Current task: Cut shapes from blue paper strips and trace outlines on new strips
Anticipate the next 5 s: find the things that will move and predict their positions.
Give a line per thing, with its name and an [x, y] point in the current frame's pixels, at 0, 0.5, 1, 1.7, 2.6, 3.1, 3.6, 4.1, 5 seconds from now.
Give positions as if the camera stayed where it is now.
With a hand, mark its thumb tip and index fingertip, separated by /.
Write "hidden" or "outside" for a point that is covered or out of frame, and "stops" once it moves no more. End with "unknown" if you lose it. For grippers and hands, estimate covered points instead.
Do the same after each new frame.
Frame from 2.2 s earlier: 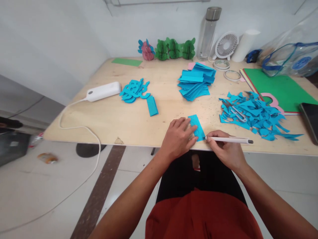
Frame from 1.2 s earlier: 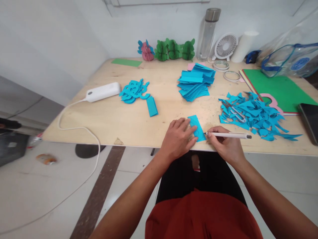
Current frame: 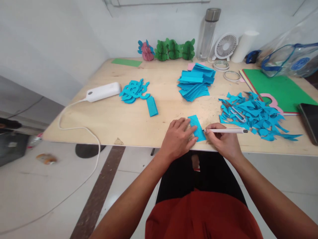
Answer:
white pen: [226, 131] [227, 132] [226, 133] [228, 134] [226, 143] [225, 143] [228, 142] stops
right hand: [207, 131]/[206, 132] [207, 131]/[207, 133] [207, 132]/[207, 134] [208, 134]/[208, 136] [205, 141]/[204, 143] [205, 141]/[204, 143] [207, 139]/[206, 141] stops

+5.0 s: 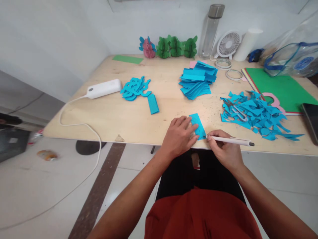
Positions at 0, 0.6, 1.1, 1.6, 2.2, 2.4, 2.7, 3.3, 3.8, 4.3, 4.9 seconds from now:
white pen: [230, 141] [230, 140] [232, 140] [223, 145] [222, 147] [222, 148] [226, 141] [220, 130] stops
right hand: [209, 137]/[207, 139] [210, 136]/[208, 138] [210, 135]/[209, 137] [207, 136]/[203, 131] [206, 137]/[202, 131] [206, 137]/[203, 131] [207, 134]/[203, 131] [200, 129]/[201, 131] [199, 129]/[199, 129] [199, 129]/[199, 130] [201, 129]/[201, 131]

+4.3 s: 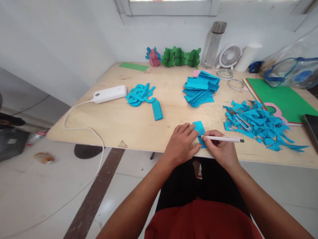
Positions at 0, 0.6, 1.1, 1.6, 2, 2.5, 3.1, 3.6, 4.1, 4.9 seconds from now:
white pen: [223, 139] [224, 140] [226, 141] [228, 143] [229, 144] [229, 144] [227, 144] [229, 142] [223, 138] [221, 141]
right hand: [203, 137]/[203, 138] [206, 137]/[205, 139] [208, 138]/[207, 140] [209, 140]/[208, 141] [209, 140]/[209, 143] [208, 141]/[209, 144] [206, 142]/[206, 144] [206, 140]/[206, 142] [204, 136]/[204, 137] [205, 137]/[203, 138]

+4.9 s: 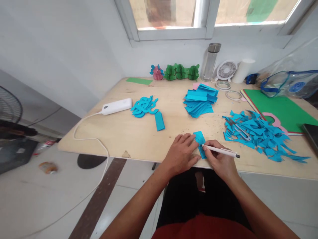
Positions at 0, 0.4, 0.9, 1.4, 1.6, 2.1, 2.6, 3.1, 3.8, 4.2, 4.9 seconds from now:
white pen: [221, 151] [221, 151] [222, 149] [221, 148] [221, 148] [221, 148] [223, 144] [216, 138] [215, 138] [215, 139] [218, 142]
right hand: [205, 147]/[204, 148] [204, 147]/[203, 148] [204, 145]/[204, 146] [204, 145]/[203, 146] [204, 145]/[204, 146] [204, 145]/[203, 146] [204, 142]/[204, 143] [199, 137]/[199, 139] [198, 137]/[198, 138] [199, 138]/[199, 139] [202, 140]/[202, 141]

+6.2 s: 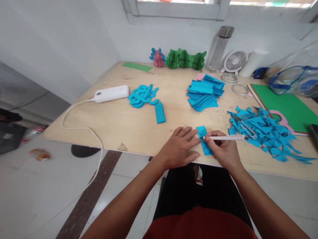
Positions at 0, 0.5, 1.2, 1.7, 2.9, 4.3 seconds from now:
right hand: [206, 138]/[206, 139] [205, 138]/[205, 138] [207, 137]/[206, 138] [208, 137]/[207, 138] [213, 134]/[209, 129] [211, 136]/[205, 131]

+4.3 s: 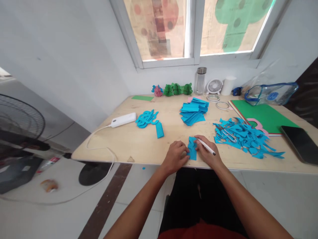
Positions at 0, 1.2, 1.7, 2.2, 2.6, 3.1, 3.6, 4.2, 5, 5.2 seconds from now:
white pen: [206, 146] [215, 150] [213, 152] [222, 148] stops
folded blue paper strip: [192, 148] [193, 148] [193, 148] [193, 148] [187, 143] [186, 138] [170, 136] [152, 133] stops
curved blue paper template: [194, 148] [196, 148] [196, 148] [203, 145] stops
folded blue paper strip: hidden hidden hidden hidden hidden hidden hidden [187, 120] [185, 125] [182, 128]
left hand: [187, 157]/[189, 155] [191, 156]/[191, 157] [191, 155]/[192, 155] [195, 161]/[197, 151] [181, 150]/[184, 147] [185, 151]/[191, 144] [157, 137]/[159, 132] [183, 122]/[185, 123] [183, 128]/[178, 131] [181, 132]/[175, 136]
right hand: [197, 142]/[194, 139] [200, 142]/[198, 140] [196, 146]/[196, 143] [203, 140]/[205, 137] stops

